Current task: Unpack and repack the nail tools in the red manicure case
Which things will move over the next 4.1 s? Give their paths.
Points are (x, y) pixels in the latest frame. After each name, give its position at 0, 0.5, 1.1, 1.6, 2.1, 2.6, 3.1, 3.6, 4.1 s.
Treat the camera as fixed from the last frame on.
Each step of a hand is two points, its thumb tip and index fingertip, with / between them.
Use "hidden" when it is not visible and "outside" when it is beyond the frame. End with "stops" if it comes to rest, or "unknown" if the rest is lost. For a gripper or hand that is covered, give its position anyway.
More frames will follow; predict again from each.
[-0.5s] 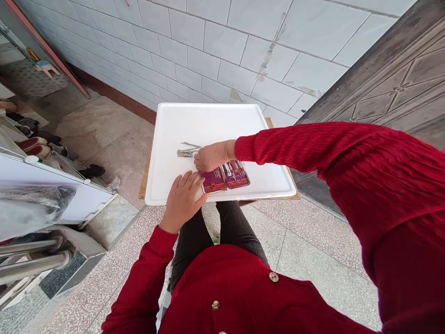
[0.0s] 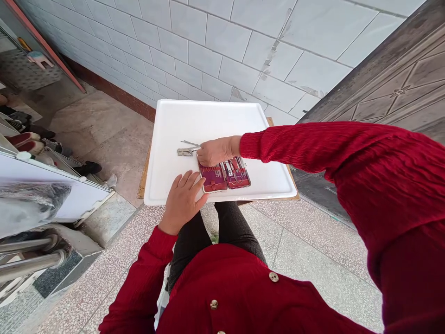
slim metal cuticle tool: hidden hidden hidden hidden hidden hidden (208, 156) (208, 155) (193, 136)
right hand: (205, 160)/(208, 167) (208, 136)/(209, 142) (190, 134)/(191, 136) (195, 146)/(193, 147) (211, 157)/(215, 158) (214, 159)/(214, 158) (213, 159)/(211, 157) (209, 159)/(211, 165) (198, 142)/(198, 147)

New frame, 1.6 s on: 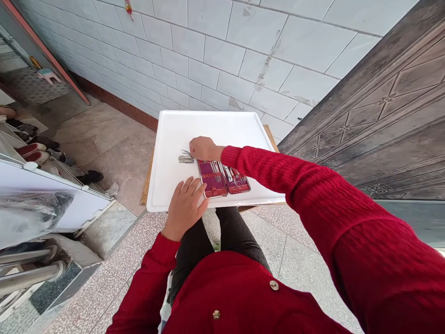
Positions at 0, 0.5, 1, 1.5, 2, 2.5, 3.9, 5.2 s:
slim metal cuticle tool: hidden hidden hidden (209, 162) (209, 162) (195, 144) (192, 152) (192, 152)
right hand: (196, 153)/(194, 154) (212, 163)/(216, 165) (215, 166)/(215, 164) (214, 165)/(212, 163) (211, 166)/(213, 171) (199, 149)/(199, 154) (209, 167)/(210, 171) (216, 159)/(216, 161)

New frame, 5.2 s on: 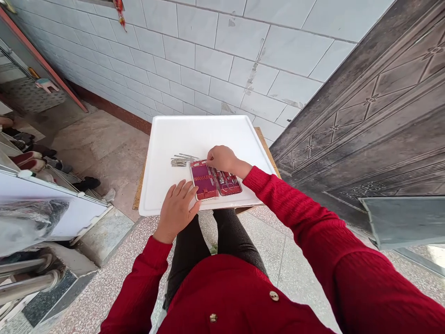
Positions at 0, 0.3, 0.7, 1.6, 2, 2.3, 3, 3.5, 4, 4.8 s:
flat metal nail file: hidden hidden hidden hidden hidden hidden (199, 158) (177, 151) (184, 156) (184, 156)
right hand: (208, 162)/(208, 164) (210, 166)/(209, 166) (207, 174)/(205, 175) (208, 166)/(208, 166) (208, 164)/(208, 164) unknown

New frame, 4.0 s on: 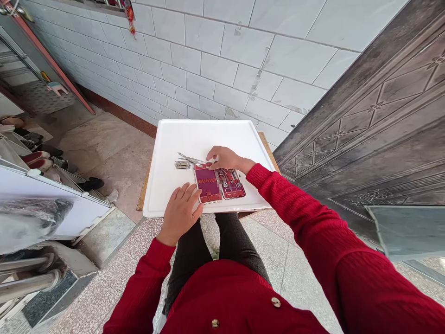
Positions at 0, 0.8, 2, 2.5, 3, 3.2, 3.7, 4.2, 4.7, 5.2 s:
left hand: (201, 203)/(203, 191) (200, 203)/(203, 192) (199, 204)/(202, 192) (199, 204)/(202, 192) (197, 175)/(200, 171) (198, 167)/(200, 168) (200, 164)/(202, 169) (190, 161)/(197, 162) (192, 158)/(192, 164) (206, 193)/(206, 190)
right hand: (208, 169)/(207, 162) (208, 166)/(209, 165) (208, 167)/(208, 167) (206, 167)/(208, 167) (207, 166)/(208, 167) (207, 166)/(208, 166) (207, 165)/(208, 166) (208, 164)/(208, 166) (213, 156)/(212, 158) (218, 160)/(223, 163)

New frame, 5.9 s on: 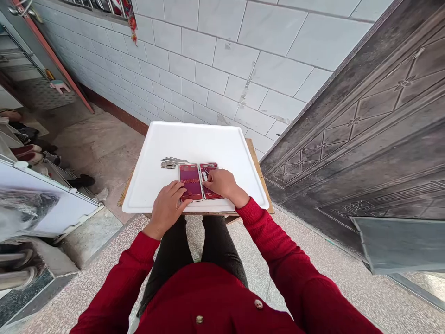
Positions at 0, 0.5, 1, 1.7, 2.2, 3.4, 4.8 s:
silver nail clipper: (205, 177) (212, 183) (226, 166) stops
small steel scissors: (213, 189) (213, 189) (213, 189) (213, 189) (213, 189) (211, 185) (236, 183)
right hand: (205, 182)/(210, 184) (215, 190)/(220, 191) (227, 169)/(230, 171) (220, 172)/(219, 176) (218, 183)/(217, 184) (218, 193)/(218, 192) (243, 188)/(242, 192)

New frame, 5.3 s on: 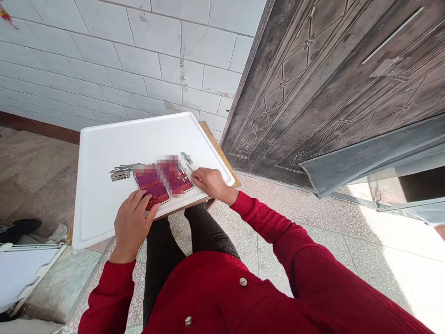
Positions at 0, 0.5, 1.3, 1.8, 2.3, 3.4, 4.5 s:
metal tweezers: hidden hidden (172, 161) (171, 161) (179, 154) hidden (179, 153)
steel cuticle nipper: hidden hidden hidden (180, 170) (180, 170) (174, 164) (168, 152)
right hand: (191, 178)/(192, 179) (179, 185)/(179, 187) (175, 161)/(174, 161) (178, 158)/(177, 161) (187, 152)/(185, 154) (175, 157)/(176, 155) (172, 143)/(175, 145)

